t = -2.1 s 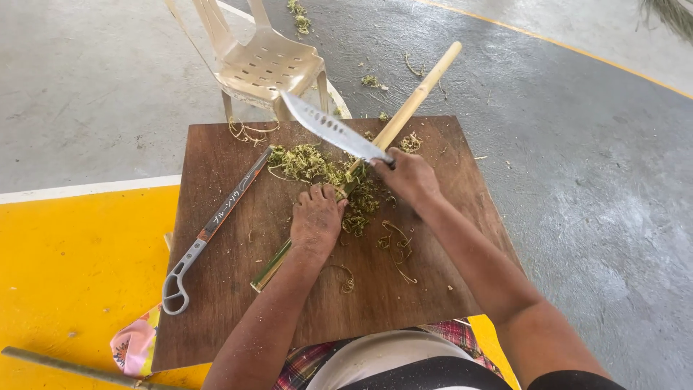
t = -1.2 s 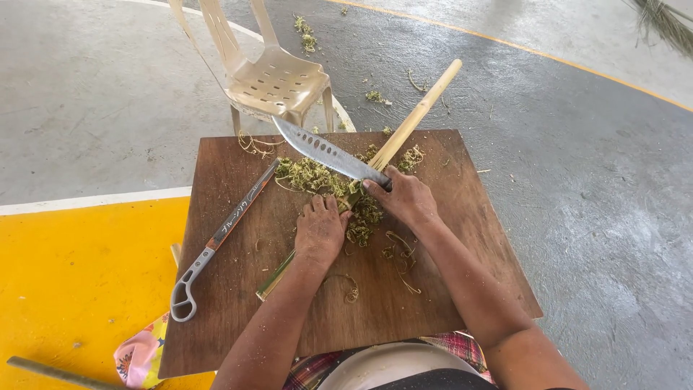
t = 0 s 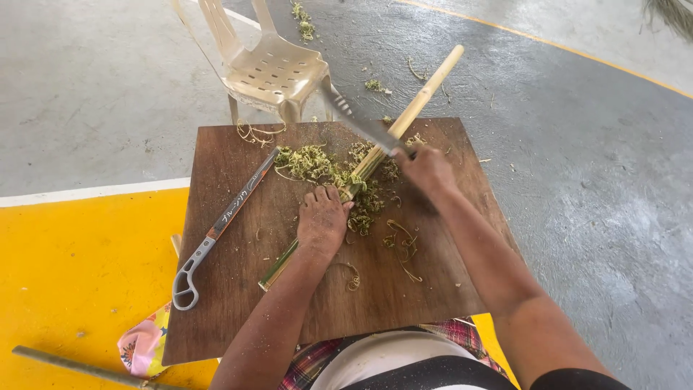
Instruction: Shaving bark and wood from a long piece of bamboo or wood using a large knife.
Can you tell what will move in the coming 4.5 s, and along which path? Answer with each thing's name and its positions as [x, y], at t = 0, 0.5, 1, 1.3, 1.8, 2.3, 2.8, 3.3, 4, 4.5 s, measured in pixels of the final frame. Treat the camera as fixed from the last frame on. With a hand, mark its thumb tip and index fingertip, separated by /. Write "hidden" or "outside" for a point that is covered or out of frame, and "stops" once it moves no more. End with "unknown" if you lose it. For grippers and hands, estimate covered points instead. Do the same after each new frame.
large knife with perforated blade: [370, 131] [377, 126] [375, 126] [332, 158] [332, 157] [376, 123] [366, 132] [370, 124] [356, 129] [369, 122]
left hand: [351, 204]/[330, 196] [351, 205]/[329, 194] [353, 204]/[330, 192] [342, 206]/[329, 192] [334, 215]/[329, 191] [346, 198]/[329, 188] [345, 198]/[327, 189] [347, 203]/[328, 192] [332, 210]/[329, 188] [344, 206]/[334, 190]
right hand: [393, 160]/[400, 156] [396, 158]/[403, 157] [394, 154]/[402, 156] [365, 181]/[371, 184] [365, 186]/[371, 183] [398, 156]/[405, 153] [390, 160]/[394, 159] [394, 158]/[398, 152] [379, 152]/[383, 143] [398, 153]/[405, 154]

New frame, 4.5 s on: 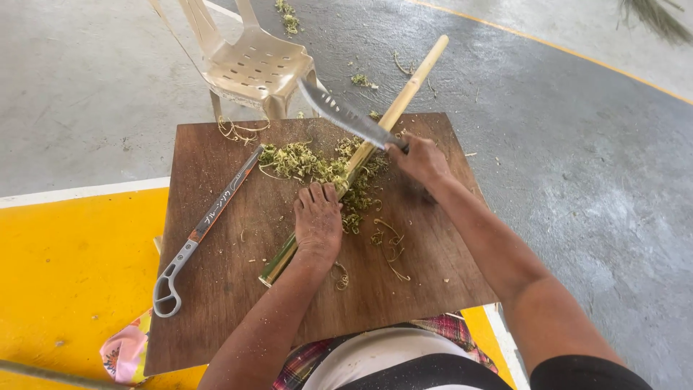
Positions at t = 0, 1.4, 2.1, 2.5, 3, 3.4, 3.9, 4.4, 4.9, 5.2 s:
large knife with perforated blade: [357, 122] [330, 144] [370, 117] [335, 140] [336, 137] [325, 149] [328, 148] [325, 151] [329, 142] [340, 127]
left hand: [334, 207]/[324, 192] [335, 206]/[308, 198] [336, 205]/[316, 191] [335, 208]/[312, 194] [334, 205]/[316, 197] [322, 209]/[314, 195] [324, 214]/[315, 192] [321, 215]/[317, 191] [321, 211]/[316, 187] [336, 200]/[319, 198]
right hand: [387, 152]/[395, 153] [363, 170]/[370, 168] [385, 142]/[393, 140] [366, 167]/[370, 162] [364, 160]/[374, 160] [357, 174]/[367, 177] [359, 167]/[374, 167] [359, 173]/[372, 174] [361, 165]/[370, 167] [369, 154]/[379, 156]

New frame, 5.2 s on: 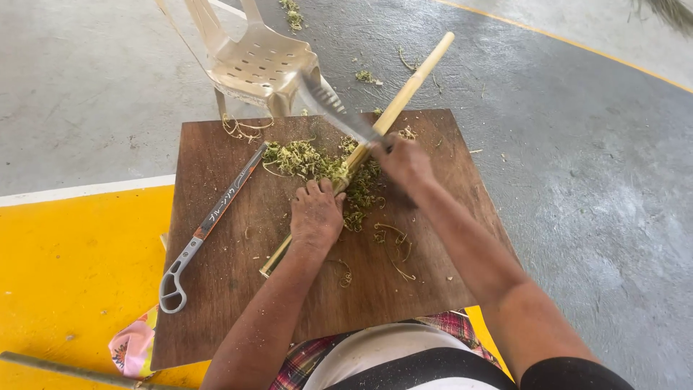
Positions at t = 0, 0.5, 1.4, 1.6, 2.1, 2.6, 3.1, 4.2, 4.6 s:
large knife with perforated blade: [346, 122] [340, 124] [390, 107] [394, 105] [377, 111] [369, 106] [376, 108] [355, 114] [363, 110]
left hand: [341, 196]/[325, 194] [340, 195]/[320, 188] [337, 217]/[311, 189] [333, 203]/[314, 188] [334, 204]/[312, 194] [333, 202]/[313, 188] [332, 198]/[314, 193] [340, 207]/[319, 190] [341, 204]/[319, 190]
right hand: [375, 150]/[385, 152] [365, 153]/[374, 150] [407, 137]/[411, 139] [409, 128]/[417, 131] [390, 136]/[395, 140] [382, 130]/[388, 135] [390, 133]/[396, 136] [379, 143]/[387, 145] [380, 138]/[388, 143]

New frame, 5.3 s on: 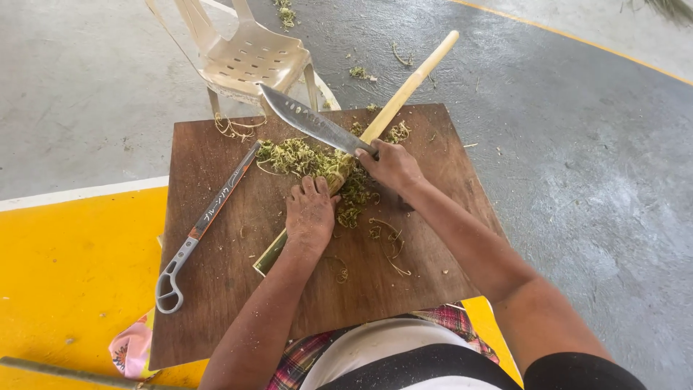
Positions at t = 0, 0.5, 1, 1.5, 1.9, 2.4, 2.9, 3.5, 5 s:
large knife with perforated blade: [329, 132] [331, 140] [351, 130] [369, 128] [369, 129] [371, 127] [371, 126] [370, 123] [418, 178]
partly shaved bamboo stick: [357, 148] [358, 150] [361, 153] [366, 149] [367, 153] [367, 150] [367, 150] [367, 150] [358, 116]
pile of green bamboo shavings: [299, 157] [299, 157] [299, 157] [299, 157] [299, 157] [299, 157] [299, 157] [299, 157] [379, 137]
left hand: [338, 199]/[317, 182] [338, 198]/[316, 184] [336, 199]/[309, 185] [353, 181]/[342, 166] [340, 171]/[333, 173] [300, 140]/[297, 145] [347, 174]/[340, 173] [302, 185]/[259, 136] [289, 170]/[278, 164]
right hand: [358, 154]/[368, 156] [363, 157]/[371, 165] [375, 157]/[382, 159] [382, 151]/[404, 153] [385, 156]/[406, 151] [387, 153]/[405, 154] [386, 152]/[405, 151] [387, 153]/[405, 153] [465, 189]/[462, 188]

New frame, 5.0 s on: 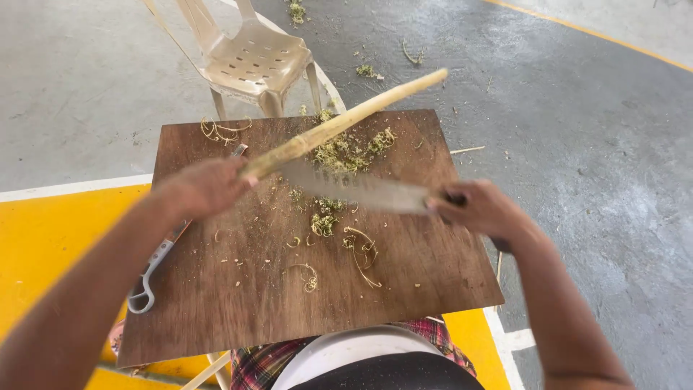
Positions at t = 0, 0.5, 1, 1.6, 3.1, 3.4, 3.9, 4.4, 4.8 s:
large knife with perforated blade: [388, 196] [368, 183] [425, 138] [377, 226] [433, 116] [405, 116] [362, 131] [339, 142] [330, 147]
partly shaved bamboo stick: [319, 134] [294, 116] [288, 146] [266, 158] [349, 160] [369, 158] [369, 155] stops
pile of green bamboo shavings: [343, 155] [352, 151] [431, 121] [415, 124] hidden hidden hidden hidden hidden
left hand: [249, 189]/[243, 181] [251, 146]/[230, 144] [247, 245]/[234, 217] [228, 291]/[216, 261] [280, 285]/[275, 249] [298, 255]/[294, 218] [325, 238]/[312, 216] [309, 246]/[314, 210] [306, 246]/[312, 209]
right hand: [434, 210]/[435, 208] [404, 201]/[411, 202] [452, 169]/[461, 171] [415, 229]/[424, 219] [445, 151]/[451, 147] [431, 154]/[435, 151] [387, 162]/[398, 162] [368, 173]/[380, 172] [360, 178]/[371, 177]

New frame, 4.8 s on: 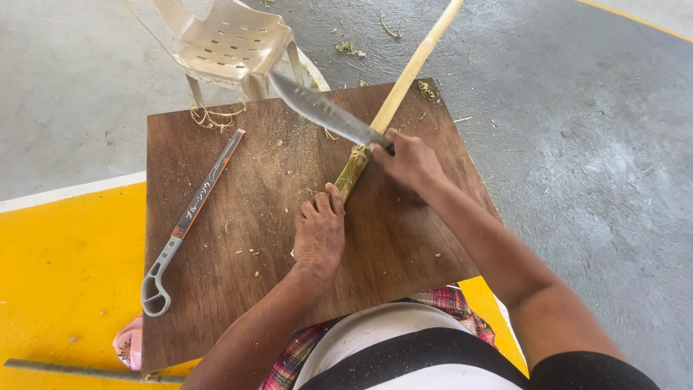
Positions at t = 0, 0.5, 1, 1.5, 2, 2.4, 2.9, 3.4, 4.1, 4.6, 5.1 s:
large knife with perforated blade: [339, 120] [334, 126] [341, 132] [361, 108] [360, 102] [360, 100] [394, 81] [399, 81] [348, 119] [366, 106] [366, 107]
partly shaved bamboo stick: [380, 122] [381, 124] [382, 125] [383, 119] [382, 121] [384, 120] [398, 115] stops
left hand: [324, 225]/[327, 186] [329, 224]/[329, 187] [329, 223]/[331, 185] [324, 225]/[336, 182] [324, 224]/[336, 180] [341, 215]/[334, 181] [344, 209]/[323, 192] [345, 205]/[321, 196] [343, 206]/[318, 194] [344, 207]/[321, 198] [342, 212]/[319, 196]
right hand: [374, 150]/[383, 149] [372, 154]/[377, 148] [378, 160]/[385, 146] [391, 137]/[399, 133] [388, 137]/[390, 131] [385, 133]/[390, 133] [415, 103]/[422, 103] [417, 112]/[419, 111] [386, 144]/[388, 138] [392, 132]/[394, 131] [393, 133]/[396, 132]

